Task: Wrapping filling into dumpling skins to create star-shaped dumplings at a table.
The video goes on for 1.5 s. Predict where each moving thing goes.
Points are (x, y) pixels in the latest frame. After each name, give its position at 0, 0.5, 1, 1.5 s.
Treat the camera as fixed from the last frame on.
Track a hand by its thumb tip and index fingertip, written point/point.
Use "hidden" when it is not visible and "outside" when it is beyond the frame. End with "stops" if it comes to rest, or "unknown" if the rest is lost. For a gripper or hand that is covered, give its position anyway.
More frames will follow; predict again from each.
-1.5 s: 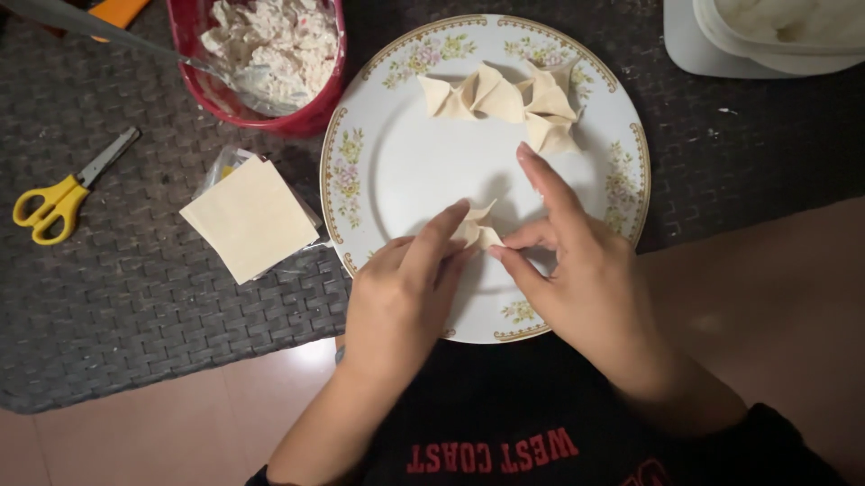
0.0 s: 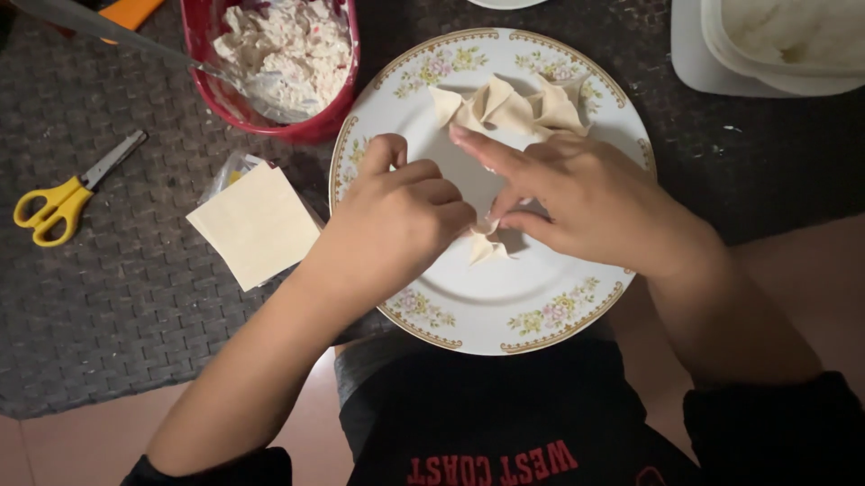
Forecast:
left hand: (450, 232)/(449, 227) (455, 237)/(453, 225) (458, 234)/(469, 206) (430, 212)/(424, 156)
right hand: (502, 222)/(456, 132) (501, 222)/(468, 124) (516, 264)/(539, 145) (529, 259)/(523, 197)

